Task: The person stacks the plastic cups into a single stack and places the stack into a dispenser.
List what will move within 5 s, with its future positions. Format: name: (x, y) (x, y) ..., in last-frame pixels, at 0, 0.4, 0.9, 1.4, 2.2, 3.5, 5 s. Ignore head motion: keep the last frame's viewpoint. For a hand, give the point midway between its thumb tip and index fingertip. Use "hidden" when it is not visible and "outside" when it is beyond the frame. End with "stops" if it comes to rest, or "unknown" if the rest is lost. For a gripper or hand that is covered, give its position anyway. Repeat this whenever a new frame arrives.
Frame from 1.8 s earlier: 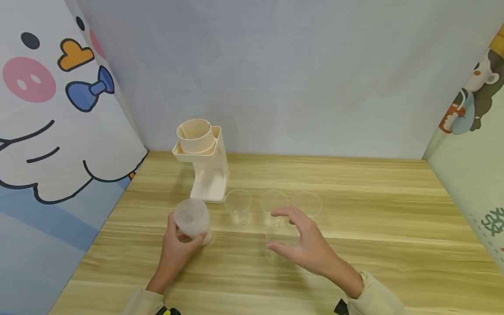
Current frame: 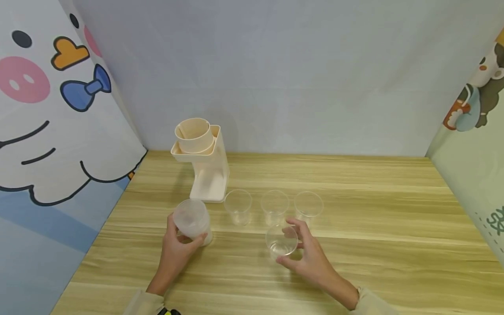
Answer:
clear plastic cup: (281, 242) (280, 241) (282, 240) (284, 237) (277, 232) (255, 221) (230, 211)
right hand: (277, 235) (275, 235) (277, 235) (278, 232) (273, 228) (251, 218) (229, 206)

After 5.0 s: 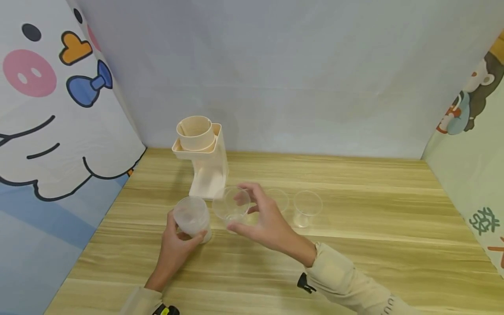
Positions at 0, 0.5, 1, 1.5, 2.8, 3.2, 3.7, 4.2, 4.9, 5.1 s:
clear plastic cup: (232, 207) (223, 200) (218, 194) (208, 189) (191, 203) (192, 209) (191, 213) (192, 213) hidden hidden
right hand: (231, 203) (221, 196) (217, 190) (209, 185) (193, 198) (194, 204) (196, 206) (199, 205) (209, 201) (214, 200)

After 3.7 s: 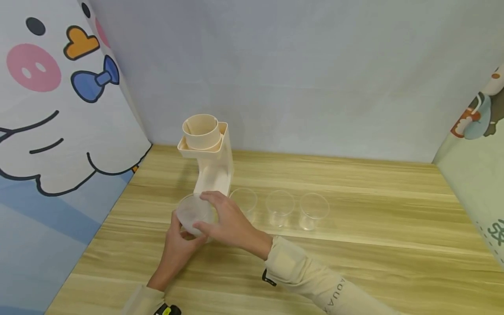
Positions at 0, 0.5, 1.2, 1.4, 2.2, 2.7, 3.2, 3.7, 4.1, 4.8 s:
clear plastic cup: (244, 202) (244, 202) (244, 202) (244, 202) (244, 202) (244, 202) (241, 204) (237, 202) stops
right hand: (198, 206) (202, 205) (211, 202) (217, 200) (229, 198) (233, 198) stops

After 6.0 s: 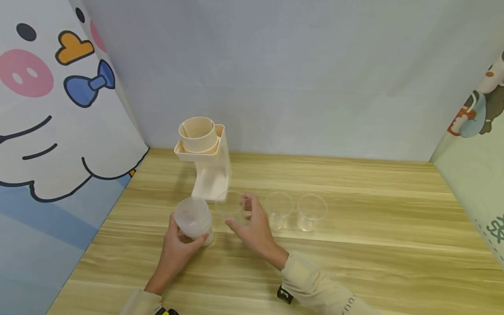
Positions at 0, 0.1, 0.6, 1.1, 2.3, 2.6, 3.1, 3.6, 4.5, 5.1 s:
clear plastic cup: (230, 208) (230, 208) (230, 206) (230, 202) (221, 193) (216, 191) (206, 188) (197, 187) (186, 194) (185, 197)
right hand: (232, 204) (232, 204) (232, 202) (232, 200) (222, 189) (218, 187) (211, 184) (203, 183) (192, 188) (190, 191)

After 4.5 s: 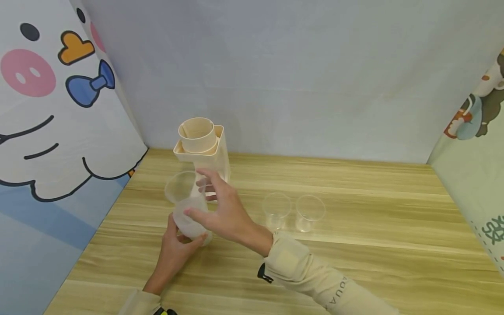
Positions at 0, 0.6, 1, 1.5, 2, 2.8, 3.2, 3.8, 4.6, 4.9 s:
clear plastic cup: (186, 193) (184, 196) (187, 202) (189, 213) (190, 216) hidden hidden hidden hidden hidden
right hand: (191, 188) (189, 191) (191, 196) (192, 205) (193, 208) (210, 206) (223, 205) (243, 200) (264, 199) (266, 200)

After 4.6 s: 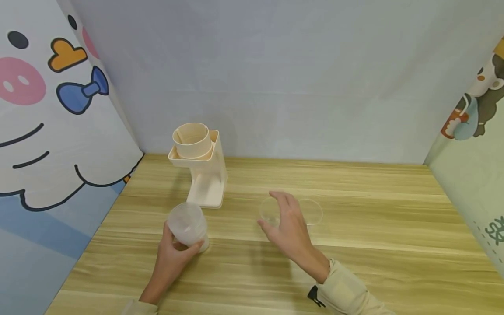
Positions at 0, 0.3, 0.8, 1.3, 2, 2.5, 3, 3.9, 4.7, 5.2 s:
clear plastic cup: (272, 214) (272, 213) (271, 214) (266, 217) (259, 221) (257, 222) (252, 221) (247, 216) (238, 212) (231, 207)
right hand: (260, 203) (261, 204) (262, 206) (258, 211) (254, 215) (253, 217) (249, 215) (245, 211) (236, 205) (230, 201)

